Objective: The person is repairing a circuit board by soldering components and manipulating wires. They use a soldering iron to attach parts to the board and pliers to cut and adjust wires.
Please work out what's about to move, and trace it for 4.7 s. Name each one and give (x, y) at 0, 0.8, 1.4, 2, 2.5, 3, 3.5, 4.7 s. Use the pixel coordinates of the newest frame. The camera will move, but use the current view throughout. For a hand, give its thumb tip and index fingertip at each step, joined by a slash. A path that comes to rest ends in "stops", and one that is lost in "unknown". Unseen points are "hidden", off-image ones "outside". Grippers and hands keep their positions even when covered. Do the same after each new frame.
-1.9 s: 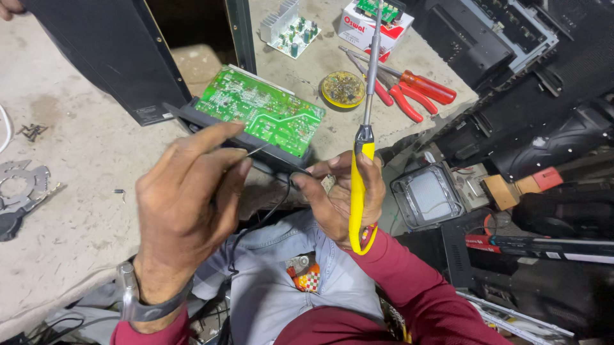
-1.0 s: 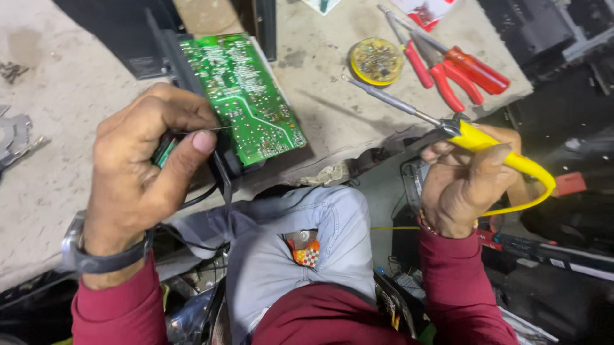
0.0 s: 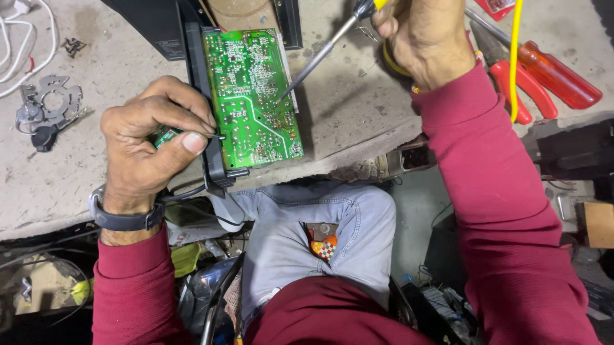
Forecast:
green circuit board on black panel: (247, 99) (234, 98) (234, 96) (236, 97) (238, 98) (240, 98) (244, 109) (265, 97)
yellow soldering iron: (365, 8) (334, 20) (336, 20) (341, 22) (348, 19) (365, 11) (430, 8) (416, 154)
small green box of solder wire: (166, 138) (154, 138) (155, 139) (157, 139) (157, 138) (160, 137) (168, 148) (240, 192)
left hand: (201, 139)/(199, 134) (188, 137)/(187, 131) (188, 138)/(187, 132) (190, 138)/(190, 131) (191, 137)/(191, 131) (195, 136)/(196, 129) (206, 143)/(206, 139) (270, 172)/(263, 167)
right hand: outside outside/(354, 2) outside/(362, 11) outside/(364, 5) outside outside outside (381, 190)/(435, 152)

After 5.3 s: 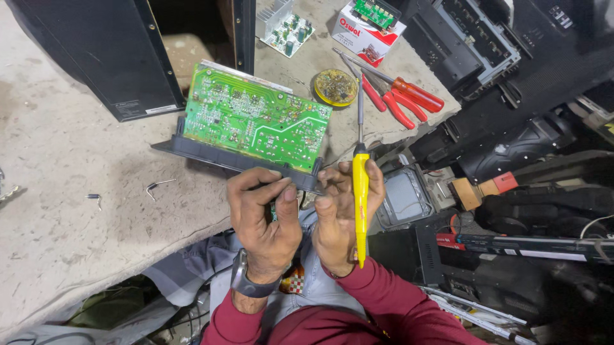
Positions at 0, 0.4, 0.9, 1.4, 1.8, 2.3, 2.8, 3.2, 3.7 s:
green circuit board on black panel: (254, 125) (258, 128) (275, 148) (277, 156) (272, 156) (274, 153) (253, 141) (246, 137) (238, 144)
yellow soldering iron: (361, 161) (374, 153) (370, 160) (373, 154) (375, 155) (376, 152) (364, 142) (363, 139) (371, 136)
small green box of solder wire: (272, 211) (251, 193) (213, 159) (282, 106) (289, 100) (292, 95) (95, 103) outside outside
left hand: (294, 187)/(285, 182) (306, 195)/(302, 186) (260, 139)/(249, 128) (301, 126)/(316, 86) (292, 134)/(317, 85) (297, 131)/(323, 80) (123, 111)/(98, 86) (3, 186)/outside outside
right hand: (320, 203)/(368, 167) (338, 183)/(383, 152) (329, 194)/(376, 162) (334, 188)/(380, 158) (337, 188)/(383, 157) (339, 186)/(382, 154) (327, 173)/(374, 146) (320, 167)/(371, 144) (336, 164)/(381, 143)

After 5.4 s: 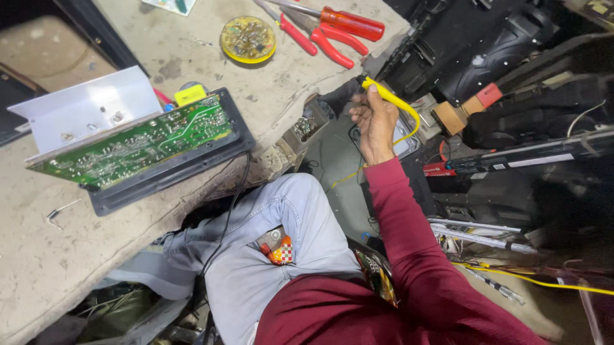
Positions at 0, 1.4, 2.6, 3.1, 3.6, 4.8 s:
yellow soldering iron: (379, 91) (366, 102) stops
black power cord: (223, 235) (225, 221) (216, 240) (231, 237) (227, 213) (235, 210)
left hand: (72, 200)/(63, 202) (265, 269)/(264, 273) (247, 302)/(250, 311) (242, 290)/(243, 269) (237, 275)/(236, 269) (183, 212)/(180, 206)
right hand: (375, 88)/(368, 89) (294, 178)/(287, 180) (279, 219)/(273, 215) (259, 272)/(256, 267) (263, 233)/(260, 218) (219, 162)/(209, 152)

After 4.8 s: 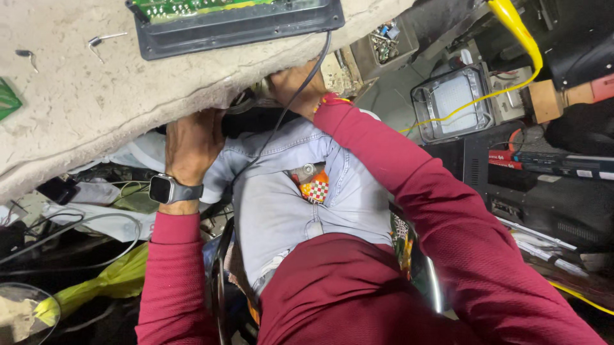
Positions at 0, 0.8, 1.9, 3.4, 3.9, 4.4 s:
black power cord: (273, 129) (273, 129) (247, 146) (235, 161) (242, 157) (247, 152)
red and yellow wire stripper: hidden (323, 68) (321, 233) (279, 218) (293, 214) (356, 183)
left hand: (219, 114)/(217, 105) (237, 108)/(236, 101) (295, 180)/(297, 177) (239, 218)/(232, 206) (248, 220)/(246, 211) (237, 222)/(240, 216)
right hand: (270, 74)/(262, 58) (315, 39)/(306, 44) (312, 271)/(316, 208) (284, 255)/(265, 203) (297, 242)/(293, 208) (351, 201)/(334, 174)

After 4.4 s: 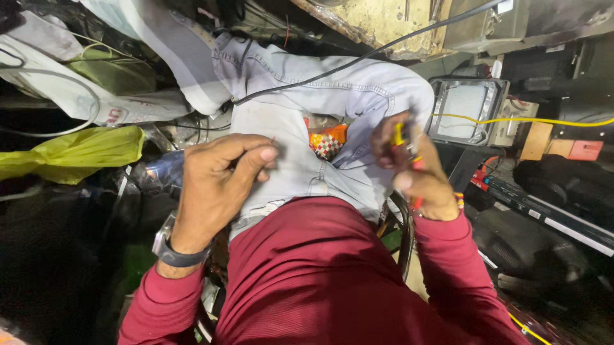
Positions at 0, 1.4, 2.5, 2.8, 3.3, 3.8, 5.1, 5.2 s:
black power cord: (307, 80) (291, 75) (192, 79) (312, 28) (318, 35) (320, 33) (324, 25) (324, 26)
red and yellow wire stripper: (409, 161) (354, 182) hidden hidden hidden hidden hidden hidden
left hand: (271, 151)/(274, 147) (271, 188)/(270, 193) (90, 96)/(118, 97) (182, 91)/(189, 82) (207, 94)/(211, 88) stops
right hand: (396, 178)/(387, 143) (370, 168)/(352, 144) unknown

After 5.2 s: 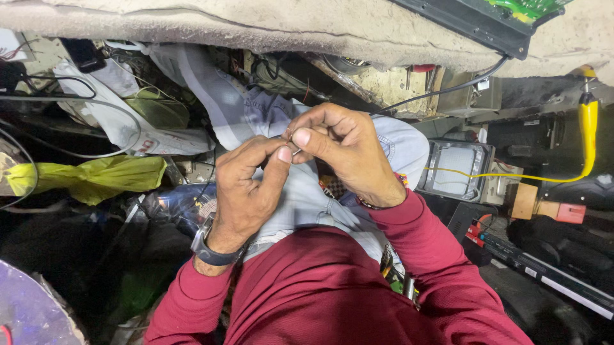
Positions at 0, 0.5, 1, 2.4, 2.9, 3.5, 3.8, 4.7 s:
left hand: (287, 150)/(290, 146) (290, 147)/(293, 139) (296, 149)/(292, 137) (293, 153)/(304, 116) (308, 161)/(320, 123) (310, 153)/(314, 141) (311, 163)/(316, 149) (316, 161)/(315, 155)
right hand: (302, 134)/(293, 130) (300, 136)/(297, 135) (302, 146)/(308, 136) (331, 136)/(333, 127) (319, 149)/(327, 141) (322, 151)/(331, 144) (322, 155)/(333, 150) (329, 159)/(340, 154)

